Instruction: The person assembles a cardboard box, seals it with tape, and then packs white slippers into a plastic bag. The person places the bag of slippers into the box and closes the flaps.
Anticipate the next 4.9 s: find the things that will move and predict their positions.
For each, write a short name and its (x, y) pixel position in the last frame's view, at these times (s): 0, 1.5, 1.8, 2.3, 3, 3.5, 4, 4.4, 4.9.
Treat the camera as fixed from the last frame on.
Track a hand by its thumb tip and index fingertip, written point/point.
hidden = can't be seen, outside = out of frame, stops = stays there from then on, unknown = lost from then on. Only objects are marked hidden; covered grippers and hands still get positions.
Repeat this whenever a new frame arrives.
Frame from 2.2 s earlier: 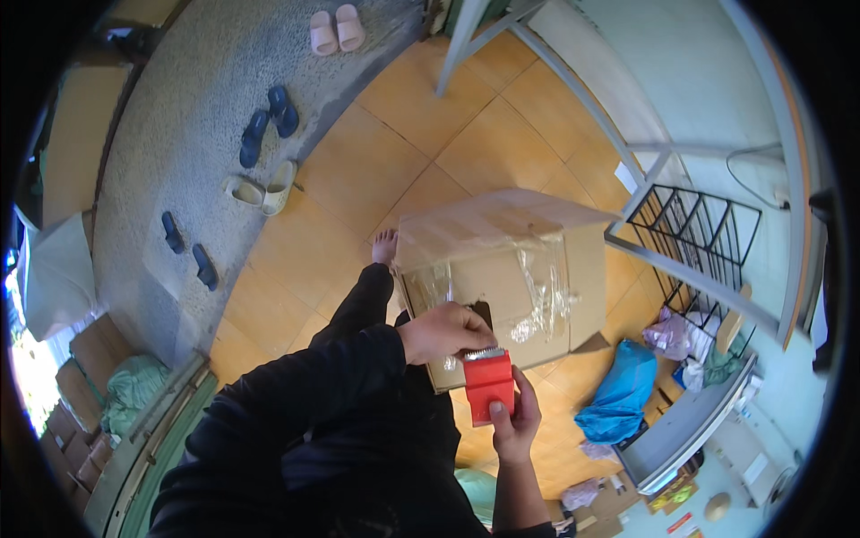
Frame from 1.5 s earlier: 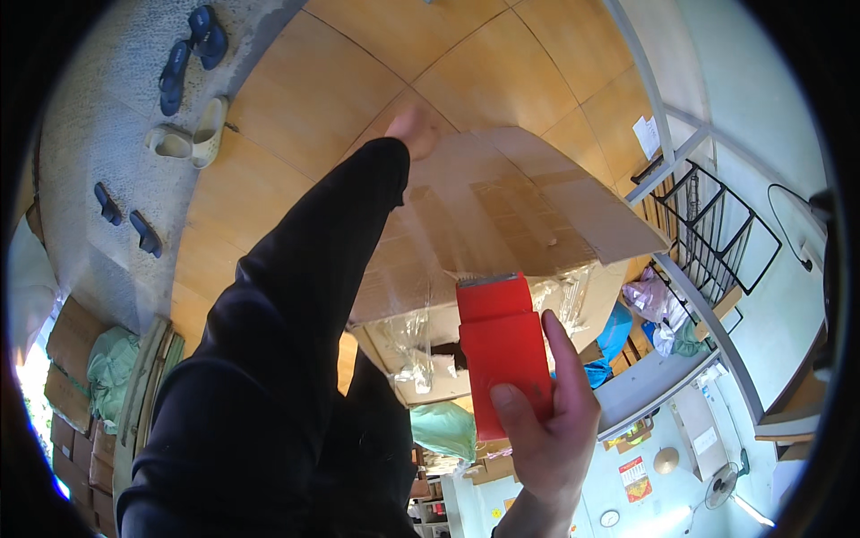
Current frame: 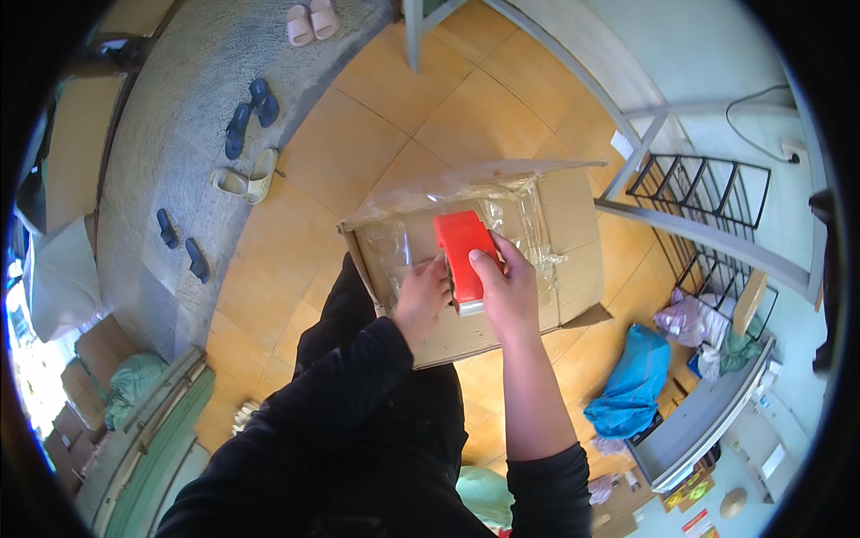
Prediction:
cardboard box: (517, 235) (428, 227) (430, 234) (494, 281) (508, 385) (526, 317) (568, 275) (586, 295) (585, 278)
red tape dispenser: (466, 258) (459, 364) (448, 398) (466, 500) (466, 500) (499, 499) (482, 521) outside outside
left hand: (443, 259)/(458, 261) (365, 211)/(421, 207) (369, 192)/(405, 183) (453, 245)/(480, 235) (487, 346)/(507, 320) (487, 234)/(511, 233) (539, 207)/(553, 195) (588, 230)/(608, 230) (577, 139)/(582, 130)
right hand: (477, 251)/(482, 233) (471, 365)/(490, 327) (458, 399)/(481, 348) (579, 424)/(639, 378) (559, 264)/(576, 230) (512, 456)/(545, 411) (532, 484)/(533, 394) outside/(532, 443) (475, 521)/(538, 476)

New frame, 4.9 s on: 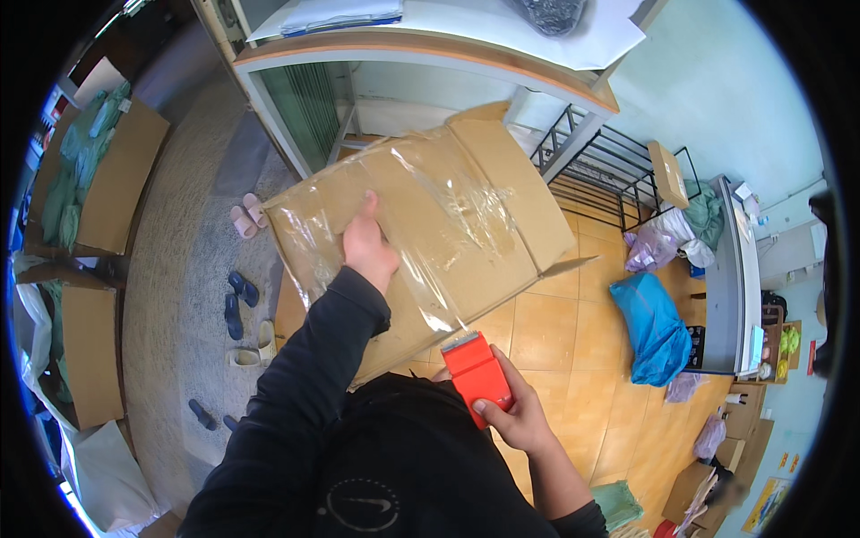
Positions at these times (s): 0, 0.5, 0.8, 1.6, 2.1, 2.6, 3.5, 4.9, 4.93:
cardboard box: (423, 235) (421, 221) (413, 195) (442, 293) (434, 235) (384, 218) (350, 293) (322, 291) (322, 291)
red tape dispenser: (476, 377) (473, 365) (487, 349) (430, 170) (462, 367) (532, 349) (560, 330) (392, 348) (390, 349)
left hand: (371, 192)/(380, 188) (367, 192)/(391, 187) (347, 159)/(371, 150) (361, 215)/(438, 234) (361, 200)/(431, 193) (309, 168)/(330, 173) (292, 251)/(292, 282) (371, 305)/(366, 312) (373, 305)/(372, 317)
right hand: (475, 403)/(493, 347) (466, 374)/(478, 342) (478, 346)/(496, 330) (432, 170)/(455, 146) (469, 385)/(496, 349) (540, 368)/(565, 335) (567, 337)/(573, 318) (409, 363)/(428, 342) (406, 364)/(425, 342)

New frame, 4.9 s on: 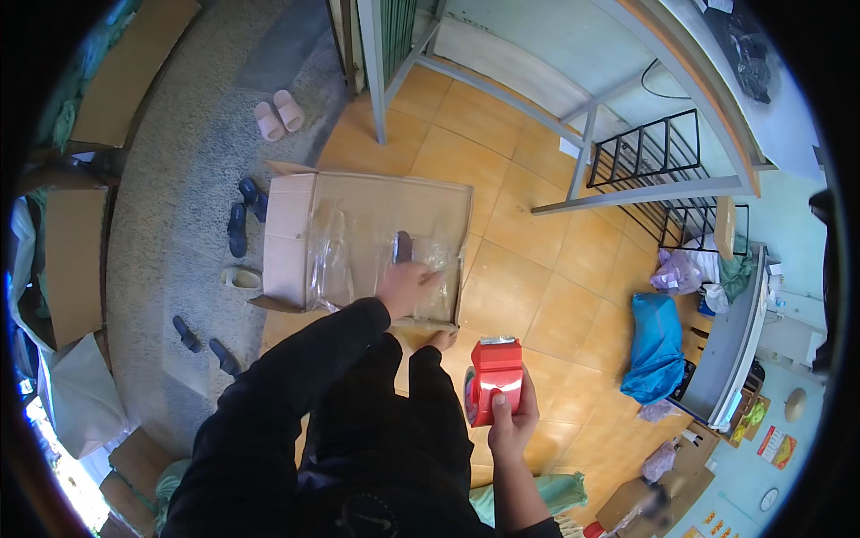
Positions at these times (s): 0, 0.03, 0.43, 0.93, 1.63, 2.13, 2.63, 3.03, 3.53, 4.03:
cardboard box: (370, 242) (370, 242) (370, 242) (370, 242) (399, 250) (397, 263) (381, 242) (410, 237) (381, 246) (381, 246)
red tape dispenser: (494, 381) (491, 380) (488, 357) (482, 326) (451, 282) (429, 369) (420, 333) (410, 322) (413, 308) (415, 367)
left hand: (438, 281)/(426, 283) (444, 283)/(434, 294) (475, 350)/(477, 356) (456, 151)/(442, 156) (461, 184)/(444, 186) (463, 185)/(440, 180) (467, 175)/(458, 155) (422, 321)/(443, 285) (424, 342)/(425, 317) (430, 316)/(420, 299)

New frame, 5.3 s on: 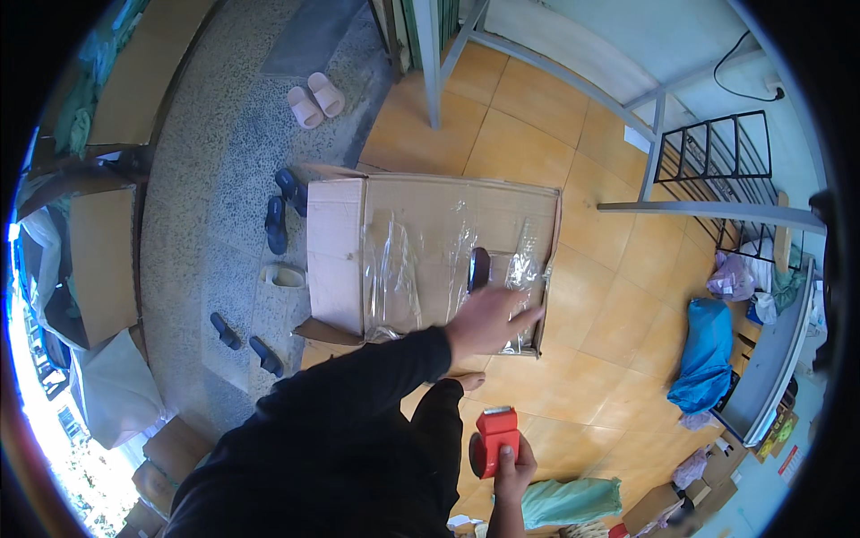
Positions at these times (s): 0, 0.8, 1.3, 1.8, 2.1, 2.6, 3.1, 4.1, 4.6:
cardboard box: (430, 258) (430, 258) (430, 258) (448, 263) (434, 262) (423, 260) (422, 286) (437, 279) (421, 261)
red tape dispenser: (494, 441) (422, 385) (379, 336) (382, 356) (383, 404) (393, 343) (403, 319) (370, 356) (384, 324)
left hand: (537, 314)/(526, 298) (413, 311)/(413, 316) (423, 173)/(412, 173) (432, 177)/(407, 178) (431, 154)/(414, 148) (354, 350)/(352, 333) (399, 316)/(413, 280) (367, 316)/(378, 276) (329, 312)/(344, 290)
right hand: (506, 446)/(508, 431) (419, 405)/(442, 375) (369, 361)/(415, 327) (374, 385)/(413, 356) (376, 418)/(409, 395) (388, 359)/(412, 338) (397, 329)/(415, 313) (357, 375)/(381, 359) (386, 343)/(392, 334)

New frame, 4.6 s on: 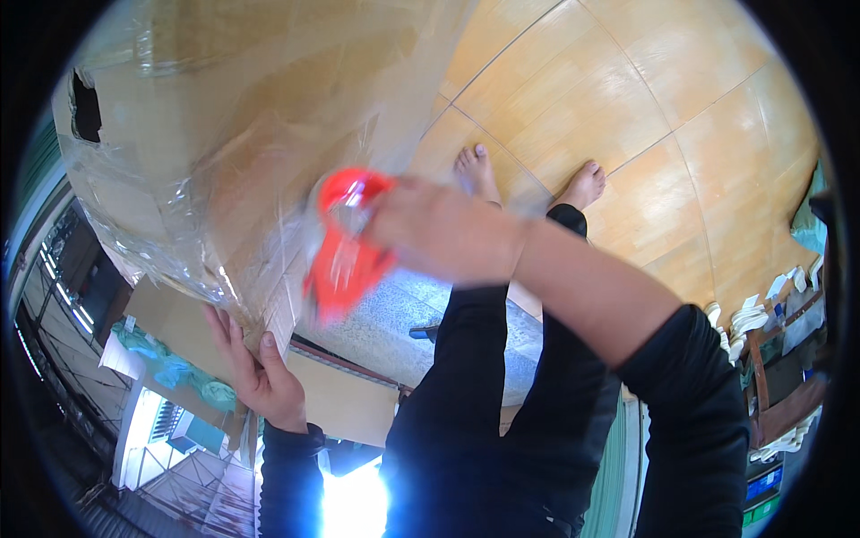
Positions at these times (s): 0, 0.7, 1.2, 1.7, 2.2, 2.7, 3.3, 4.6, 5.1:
cardboard box: (249, 141) (248, 142) (247, 157) (219, 110) (139, 95) (76, 159) outside hidden hidden
red tape dispenser: (348, 242) (358, 243) (357, 248) (520, 122) (694, 379) (708, 436) (627, 421) (662, 425) (712, 427)
left hand: (264, 339)/(228, 311) (267, 339)/(242, 311) (277, 342)/(261, 313) (278, 322)/(274, 295) (160, 246)/(196, 192) outside/(305, 525) (324, 362)/(315, 345) unknown
right hand: (399, 249)/(387, 230) (405, 240)/(386, 227) (423, 244)/(405, 231) (549, 160)/(551, 126) (688, 386)/(697, 376) (692, 459)/(703, 445) (617, 433)/(623, 426) (666, 429)/(650, 426) (713, 435)/(700, 428)

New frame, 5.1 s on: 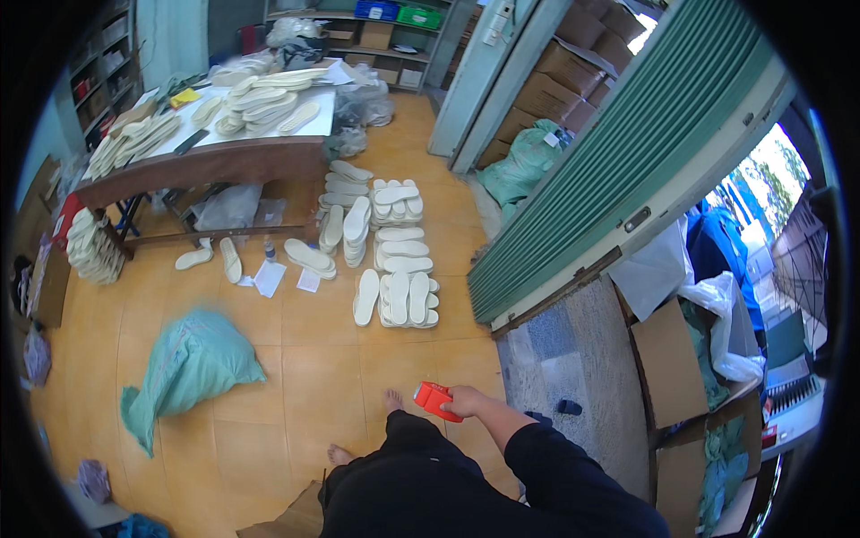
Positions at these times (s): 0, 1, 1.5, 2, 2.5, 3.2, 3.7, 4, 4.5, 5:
cardboard box: (289, 518) (262, 471) (276, 491) outside outside outside outside outside outside outside
red tape dispenser: (437, 401) (436, 339) (427, 335) (415, 352) (296, 407) (228, 412) (198, 371) (206, 415) (140, 433) (208, 417)
left hand: (276, 510)/(273, 515) (325, 532)/outside (351, 535)/outside outside outside outside outside (195, 535)/outside (194, 537)/outside outside
right hand: (441, 409)/(448, 400) (440, 343)/(447, 343) (430, 337)/(435, 336) (416, 357)/(423, 352) (301, 410)/(304, 394) (229, 414)/(235, 403) (196, 375)/(207, 365) (199, 418)/(213, 407) (134, 436)/(142, 427) (209, 418)/(215, 415)

